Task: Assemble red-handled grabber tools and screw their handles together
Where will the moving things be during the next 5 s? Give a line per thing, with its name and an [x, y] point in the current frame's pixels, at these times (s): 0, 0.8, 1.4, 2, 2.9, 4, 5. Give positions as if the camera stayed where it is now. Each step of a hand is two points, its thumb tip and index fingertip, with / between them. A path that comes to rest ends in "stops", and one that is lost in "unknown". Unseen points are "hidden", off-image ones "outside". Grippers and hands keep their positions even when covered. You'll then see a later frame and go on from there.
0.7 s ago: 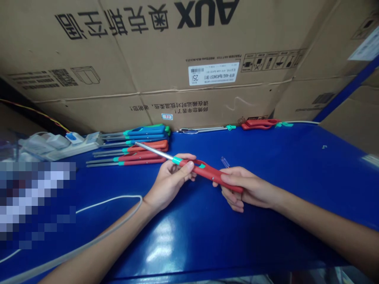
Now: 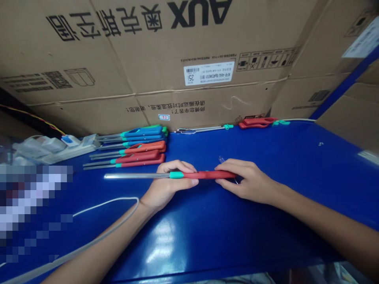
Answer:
red-handled tool with metal shaft: [191, 175] [202, 187] [206, 179] [205, 182] [225, 146] [183, 186] [184, 187]
left hand: [200, 183]/[193, 176] [211, 197]/[207, 188] [207, 183]/[203, 177] [209, 187]/[206, 181] [188, 161]/[185, 156] [199, 186]/[198, 181] [205, 191]/[206, 178]
right hand: [219, 180]/[214, 174] [218, 193]/[215, 192] [223, 184]/[219, 183] [222, 187]/[217, 187] [248, 141]/[241, 137] [219, 182]/[214, 179] [224, 166]/[222, 169]

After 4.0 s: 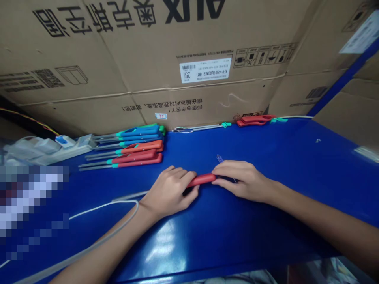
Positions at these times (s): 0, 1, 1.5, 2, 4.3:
left hand: [197, 185]/[196, 180] [203, 190]/[204, 177] [202, 188]/[204, 180] [203, 189]/[206, 179] [204, 192]/[205, 184]
right hand: [216, 181]/[212, 178] [222, 165]/[220, 167] [337, 134]/[335, 136] unknown

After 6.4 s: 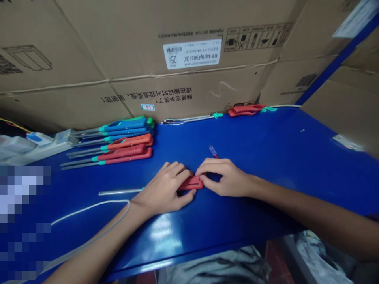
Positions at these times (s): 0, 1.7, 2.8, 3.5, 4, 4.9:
red-handled tool with metal shaft: [172, 186] [164, 188] [167, 175] [170, 167] stops
left hand: [194, 190]/[191, 182] [186, 183]/[184, 177] [187, 174]/[190, 167] [188, 169]/[192, 161] stops
right hand: [204, 175]/[196, 180] [192, 158]/[190, 168] [199, 166]/[192, 167] [198, 159]/[190, 161] [200, 161]/[192, 164] [201, 164]/[195, 167]

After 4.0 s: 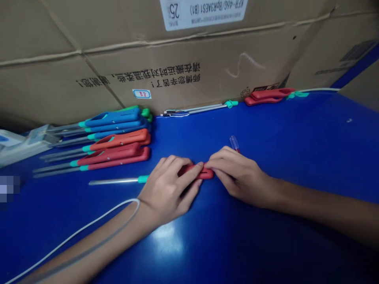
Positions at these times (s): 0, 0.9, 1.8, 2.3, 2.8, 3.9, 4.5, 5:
right hand: [215, 168]/[204, 173] [217, 172]/[208, 176] [217, 170]/[210, 177] [217, 169]/[209, 176] [215, 168]/[205, 174] stops

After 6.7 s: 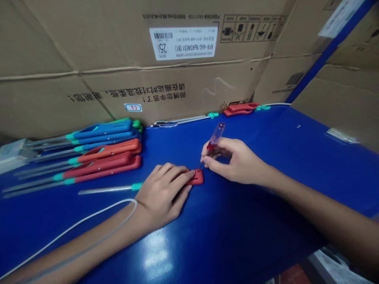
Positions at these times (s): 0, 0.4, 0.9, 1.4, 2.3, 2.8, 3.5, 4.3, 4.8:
small purple-handled screwdriver: [211, 146] [210, 148] [205, 149] [202, 150] [199, 153] [203, 154] [202, 156] [203, 155] [196, 153]
right hand: [205, 161]/[204, 157] [204, 163]/[202, 159] [203, 165]/[200, 164] [201, 166]/[201, 166] [201, 168]/[201, 169] [200, 169]/[201, 167] [200, 169]/[200, 169] [200, 170]/[201, 171] [196, 171]/[199, 170]

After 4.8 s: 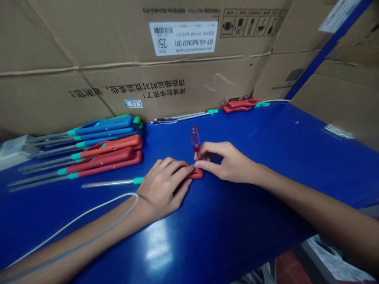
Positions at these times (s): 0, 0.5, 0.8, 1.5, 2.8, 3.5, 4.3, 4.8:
small purple-handled screwdriver: [196, 148] [192, 140] [193, 145] [200, 150] [200, 145] [200, 149] [208, 143] [201, 152]
right hand: [196, 165]/[199, 164] [191, 163]/[198, 159] [194, 162]/[196, 163] [194, 166]/[201, 166] [196, 166]/[195, 161] [192, 169]/[201, 167] [194, 162]/[197, 167] [186, 170]/[202, 170]

